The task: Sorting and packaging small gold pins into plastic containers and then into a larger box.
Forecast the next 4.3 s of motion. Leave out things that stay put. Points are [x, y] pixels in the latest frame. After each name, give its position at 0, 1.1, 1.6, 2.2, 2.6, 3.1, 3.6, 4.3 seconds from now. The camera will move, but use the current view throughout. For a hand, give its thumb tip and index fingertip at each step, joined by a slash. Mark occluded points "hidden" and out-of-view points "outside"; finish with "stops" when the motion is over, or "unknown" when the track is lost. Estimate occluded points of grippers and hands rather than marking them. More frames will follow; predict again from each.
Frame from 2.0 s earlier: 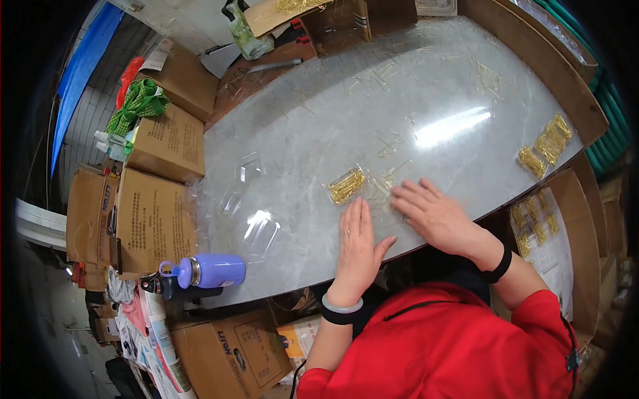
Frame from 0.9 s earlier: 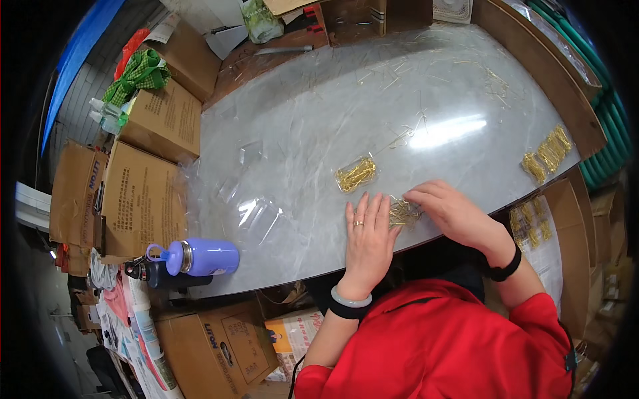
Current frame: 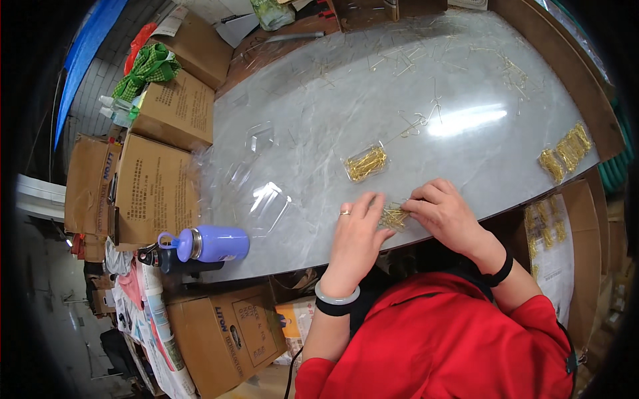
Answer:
bunch of loose gold pins: [393, 216] [410, 209] [409, 213] [407, 214] [402, 216] [387, 218] [393, 216] [414, 212]
left hand: [389, 231]/[381, 196] [401, 225]/[399, 195] [403, 226]/[400, 193] [399, 221]/[399, 190] [398, 225]/[394, 192] [379, 234]/[366, 204] [397, 235]/[381, 206] [407, 227]/[404, 198]
right hand: [417, 217]/[408, 205] [415, 222]/[412, 192] [416, 224]/[407, 184] [419, 220]/[403, 193] [414, 229]/[400, 196] [409, 227]/[399, 212] [418, 225]/[405, 208] [442, 129]/[442, 118]

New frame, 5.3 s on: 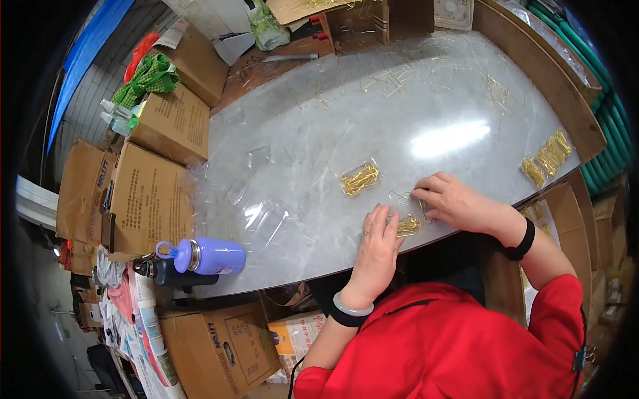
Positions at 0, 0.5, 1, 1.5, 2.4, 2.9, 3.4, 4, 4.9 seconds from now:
clear plastic tray of gold pins: [359, 179] [359, 179] [359, 179] [359, 179] [359, 179] [359, 179] [359, 179] [358, 180] [404, 274]
bunch of loose gold pins: [407, 225] [406, 230] [407, 230] [404, 230] [402, 226] [398, 228] [393, 230] [390, 228] [406, 268]
left hand: [398, 239]/[397, 214] [396, 240]/[390, 204] [399, 240]/[392, 202] [399, 240]/[391, 201] [391, 237]/[391, 213] [394, 238]/[393, 213] [392, 234]/[384, 208] [343, 190]/[344, 197] [394, 282]/[395, 286]
right hand: [429, 214]/[415, 195] [420, 217]/[403, 207] [435, 224]/[428, 212] [414, 223]/[401, 199] [418, 224]/[400, 196] [405, 242]/[394, 208] [409, 238]/[400, 219] [414, 231]/[404, 218] [422, 264]/[409, 252]

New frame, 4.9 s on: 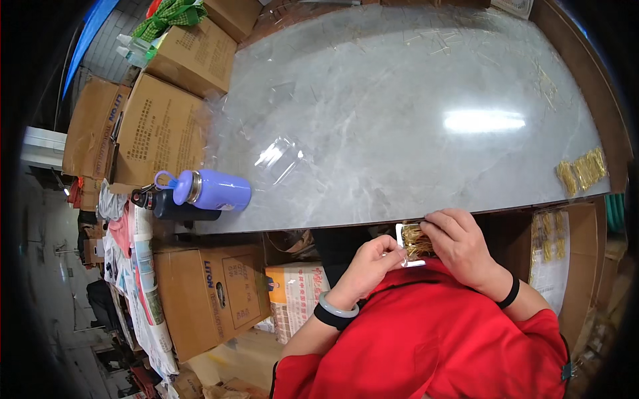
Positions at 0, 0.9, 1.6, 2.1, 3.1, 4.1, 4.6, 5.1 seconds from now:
clear plastic tray of gold pins: [416, 243] [420, 195] [426, 195] [423, 187] [434, 175] [539, 175] stops
clear plastic tray of gold pins: [568, 179] [568, 179] [568, 179] [568, 179] [568, 179] [562, 174] [553, 158] [552, 157]
left hand: [403, 250]/[404, 254] [418, 207]/[409, 174] [433, 210]/[419, 177] [429, 206]/[416, 175] [410, 209]/[388, 160] [406, 204]/[391, 168] [405, 205]/[389, 169] [402, 202]/[385, 169]
right hand: [437, 238]/[427, 221] [425, 197]/[426, 171] [431, 195]/[430, 171] [444, 196]/[441, 170] [464, 163]/[463, 144] [567, 193]/[560, 195] [560, 174]/[551, 184] [551, 173]/[545, 186]

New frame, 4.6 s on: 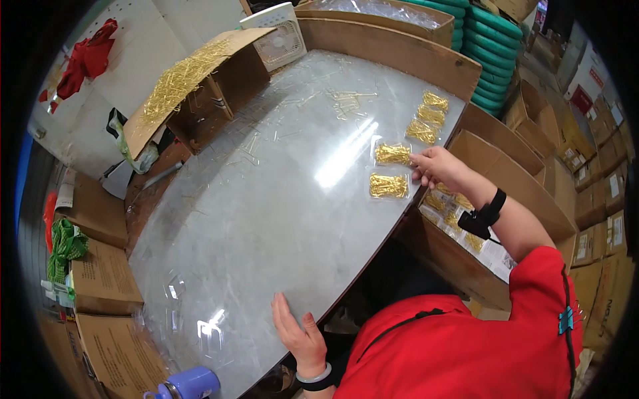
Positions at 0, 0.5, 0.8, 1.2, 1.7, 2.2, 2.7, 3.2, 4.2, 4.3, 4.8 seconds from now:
clear plastic tray of gold pins: [388, 186] [388, 186] [387, 187] [452, 194] [484, 222] stops
clear plastic tray of gold pins: [392, 154] [389, 155] [389, 158] [447, 164] [485, 208] [480, 210] hidden hidden [483, 207] stops
clear plastic tray of gold pins: [422, 132] [422, 132] [422, 132] [422, 132] [422, 132] [422, 132] [422, 132] [417, 134] [492, 272] [489, 273] [476, 278]
clear plastic tray of gold pins: [430, 116] [430, 116] [430, 116] [430, 116] [430, 116] [430, 116] [430, 116] [426, 116] [497, 254] [494, 255] [482, 261]
left hand: [308, 311]/[279, 295] [304, 312]/[277, 296] [303, 310]/[276, 295] [294, 311]/[272, 298] [270, 298]/[253, 286] [275, 300]/[256, 288] [293, 300]/[271, 288] [295, 300]/[277, 289] [276, 299]/[261, 288] stops
right hand: [410, 156]/[411, 170] [401, 166]/[406, 179] [397, 168]/[403, 181] [463, 177]/[465, 189] [491, 218]/[490, 224] [488, 214]/[492, 230] [442, 132]/[440, 141] [429, 127]/[428, 136] [501, 265]/[500, 272] [499, 267]/[499, 274] [486, 275]/[484, 281]

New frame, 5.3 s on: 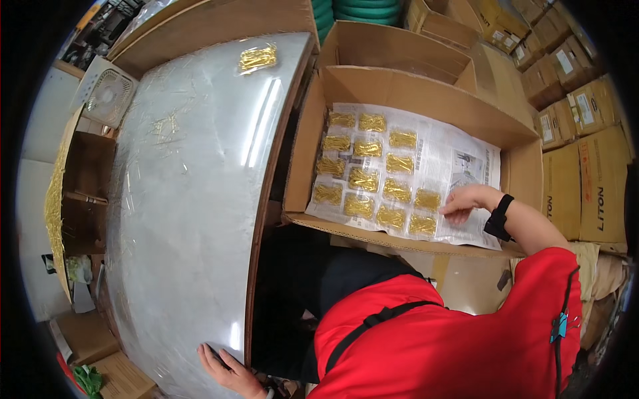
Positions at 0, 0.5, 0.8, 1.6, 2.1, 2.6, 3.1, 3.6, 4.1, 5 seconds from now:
clear plastic tray of gold pins: [258, 58] [258, 58] [259, 59] [437, 171] [435, 172] [416, 141] [399, 141] [404, 127] stops
right hand: [437, 209]/[446, 217] [302, 48]/[305, 56] [281, 42]/[283, 50] [452, 160]/[451, 164] [449, 164]/[449, 168] [428, 133]/[428, 137] [410, 129]/[410, 134] [420, 119]/[419, 121] [424, 118]/[423, 122] [429, 118]/[429, 123]

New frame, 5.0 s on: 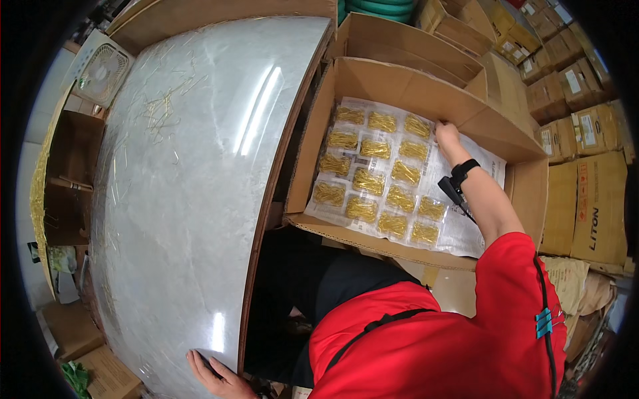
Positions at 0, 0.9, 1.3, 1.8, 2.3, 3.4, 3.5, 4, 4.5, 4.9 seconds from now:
scattered loose gold pins: [159, 110] [159, 110] [159, 110] [159, 110] hidden [166, 104] [151, 166] [170, 280] stops
left hand: [206, 358]/[190, 351] [205, 358]/[189, 350] [203, 360]/[188, 351] [201, 360]/[187, 351] [209, 355]/[195, 347] [234, 344]/[211, 341] [239, 345]/[216, 343] [249, 344]/[224, 343] [241, 340]/[220, 339] [232, 344]/[216, 344]
right hand: [439, 123]/[438, 128] [433, 139]/[429, 136] [432, 156]/[428, 153] [435, 186]/[431, 185] [434, 193]/[429, 189] [185, 119]/[179, 92] [174, 171]/[162, 151] [138, 119]/[141, 93] [139, 236]/[125, 222] [140, 253]/[126, 240]

